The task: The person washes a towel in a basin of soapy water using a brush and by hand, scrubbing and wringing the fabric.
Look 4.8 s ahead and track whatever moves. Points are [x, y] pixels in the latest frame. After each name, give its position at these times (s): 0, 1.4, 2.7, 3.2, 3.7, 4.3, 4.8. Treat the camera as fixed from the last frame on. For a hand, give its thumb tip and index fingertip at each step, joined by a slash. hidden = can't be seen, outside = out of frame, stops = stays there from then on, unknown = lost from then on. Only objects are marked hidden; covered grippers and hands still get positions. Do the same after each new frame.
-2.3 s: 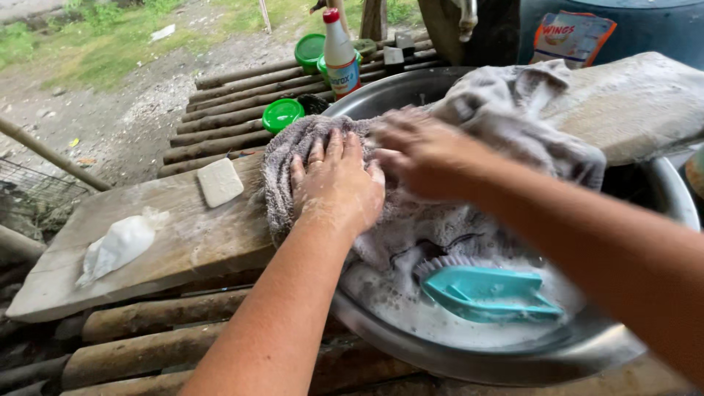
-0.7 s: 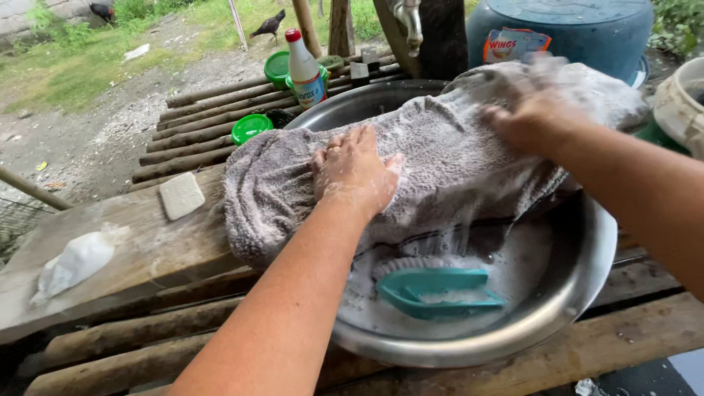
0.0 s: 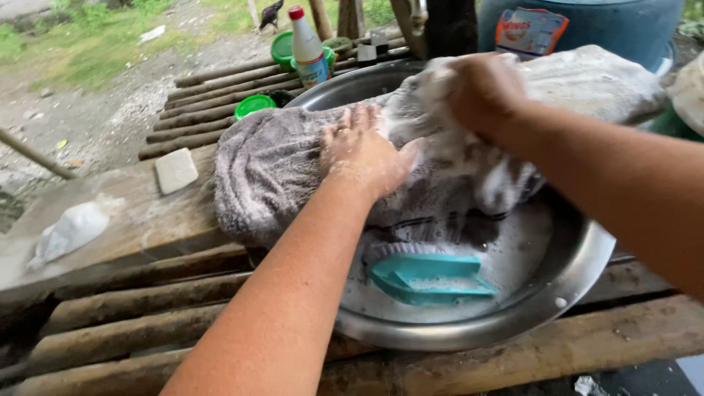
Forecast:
grey towel: [424, 165] [399, 173] [400, 178] [406, 172] [396, 150] [372, 171] [379, 157]
left hand: [426, 146]/[372, 102] [313, 156]/[303, 127] [315, 155]/[282, 138] [283, 147]/[277, 153] [275, 155]/[273, 155] [255, 139]/[259, 142] [273, 165]/[269, 163]
right hand: [432, 102]/[430, 92] [436, 109]/[443, 114] [423, 136]/[428, 125] [412, 114]/[423, 130] [306, 120]/[305, 120] [378, 161]/[397, 129] [287, 132]/[277, 125]

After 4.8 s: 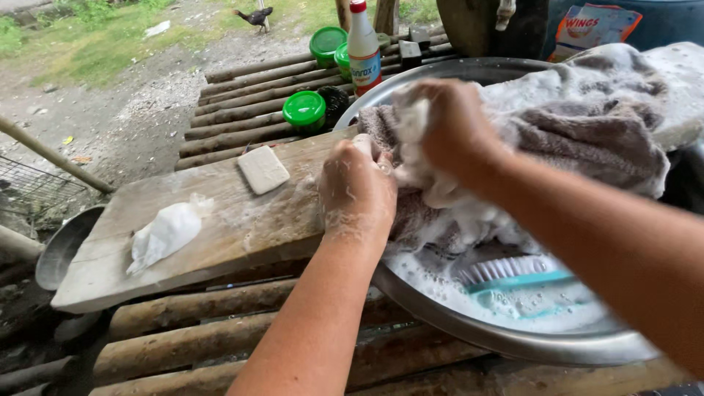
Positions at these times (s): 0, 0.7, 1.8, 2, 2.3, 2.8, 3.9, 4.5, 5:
grey towel: [517, 148] [492, 166] [517, 140] [518, 165] [525, 145] [485, 147] [518, 153] [527, 155] [563, 137]
left hand: [384, 155]/[376, 154] [401, 174]/[383, 175] [385, 154]/[377, 153] [447, 169]/[393, 147] [478, 153]/[466, 149] [376, 121]/[361, 110] [466, 159]/[460, 138] [442, 119]/[434, 120] [465, 148]/[452, 133]
right hand: [403, 120]/[393, 112] [464, 109]/[483, 81] [410, 128]/[413, 129] [499, 117]/[502, 106] [589, 135]/[626, 130] [554, 80]/[577, 54] [519, 90]/[528, 100] [590, 116]/[597, 93] [472, 93]/[479, 97]

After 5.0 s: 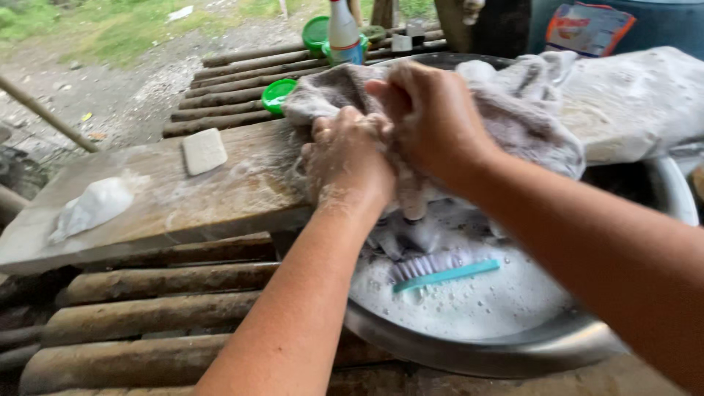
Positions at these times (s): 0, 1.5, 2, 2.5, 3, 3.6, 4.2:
grey towel: [484, 137] [462, 166] [494, 155] [512, 130] [509, 127] [470, 133] [464, 171]
left hand: [383, 143]/[376, 127] [371, 122]/[374, 113] [355, 117]/[347, 126] [358, 132]/[356, 126] [358, 120]/[355, 128] [382, 110]/[383, 114] [339, 133]/[345, 132]
right hand: [396, 88]/[406, 91] [453, 115]/[453, 115] [509, 95]/[517, 79] [393, 68]/[378, 70] [409, 116]/[403, 116] [408, 49]/[418, 49] [368, 107]/[379, 114]

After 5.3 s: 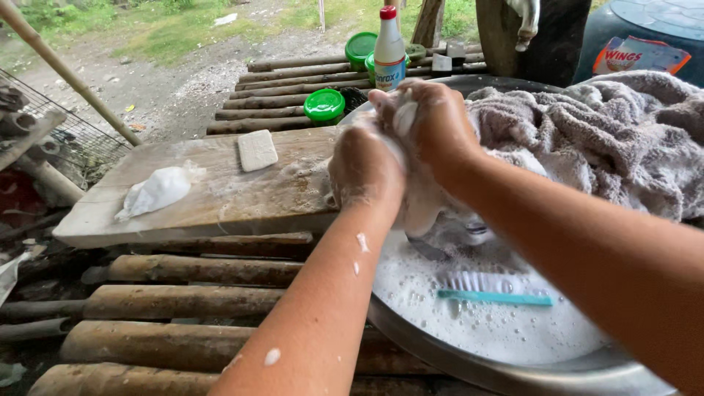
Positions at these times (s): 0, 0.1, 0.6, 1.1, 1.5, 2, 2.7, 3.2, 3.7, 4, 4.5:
grey towel: [528, 148] [525, 138] [538, 166] [526, 177] [504, 181] [527, 164] [488, 177] [523, 151] [514, 152] [480, 160] [494, 143]
left hand: [380, 124]/[381, 132] [382, 127]/[384, 136] [470, 126]/[429, 85] [469, 89]/[466, 99] [438, 124]/[414, 138] [498, 157]/[498, 147] [446, 91]/[472, 84] [430, 11]/[418, 23] [488, 118]/[478, 113] [458, 64]/[454, 73] [445, 37]/[442, 52]
right hand: [408, 88]/[400, 96] [399, 88]/[391, 110] [583, 143]/[615, 99] [552, 69]/[545, 69] [503, 105]/[490, 106] [588, 197]/[624, 134] [501, 55]/[498, 89] [570, 70]/[606, 51] [564, 105]/[569, 99] [472, 28]/[483, 36] [556, 51]/[589, 48]

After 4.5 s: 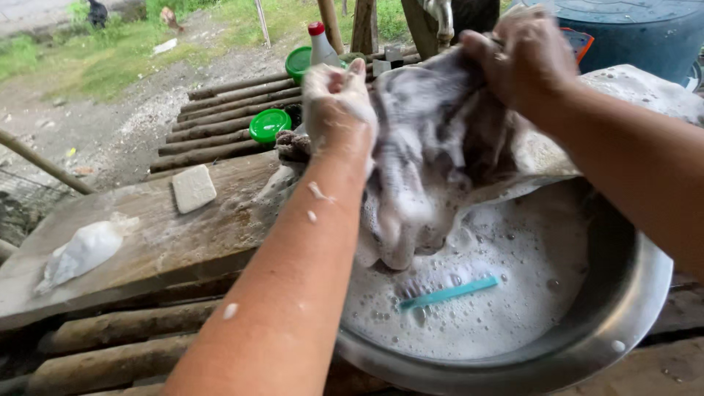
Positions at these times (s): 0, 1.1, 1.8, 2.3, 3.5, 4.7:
grey towel: [429, 148] [428, 176] [434, 154] [430, 152] [498, 127] [446, 190]
left hand: [359, 56]/[360, 71] [407, 120]/[402, 98] [405, 212]/[385, 163] [401, 98]/[387, 104] [404, 111]/[396, 120] [421, 78]/[441, 109]
right hand: [469, 55]/[498, 47] [428, 102]/[435, 110] [455, 147]/[461, 129] [430, 79]/[428, 82] [400, 111]/[395, 94] [428, 61]/[419, 109]

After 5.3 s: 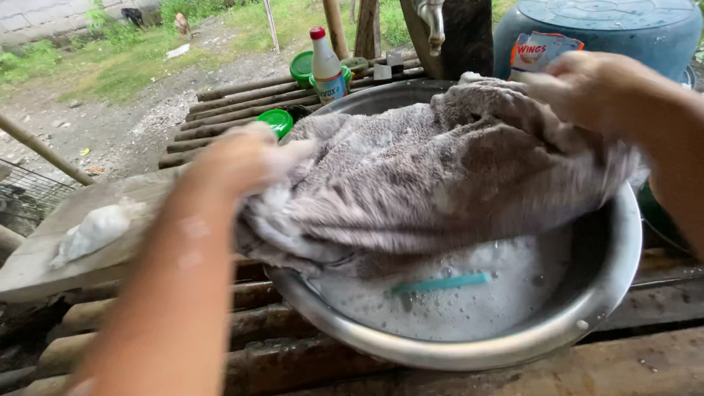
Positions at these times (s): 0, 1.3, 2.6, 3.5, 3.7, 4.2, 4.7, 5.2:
grey towel: [435, 176] [441, 188] [424, 196] [424, 203] [434, 187] [428, 180] [407, 204] [437, 200]
left hand: [317, 147]/[281, 148] [333, 123]/[281, 107] [340, 152]/[315, 146] [384, 90]/[385, 103] [357, 105]/[339, 112] [361, 119]/[375, 121] [363, 126]/[364, 127] [374, 157]/[351, 160]
right hand: [524, 82]/[548, 98] [531, 78]/[567, 71] [469, 117]/[487, 114] [409, 124]/[407, 134] [468, 98]/[490, 94] [407, 97]/[403, 97] [403, 96]/[382, 109] [432, 121]/[454, 121]

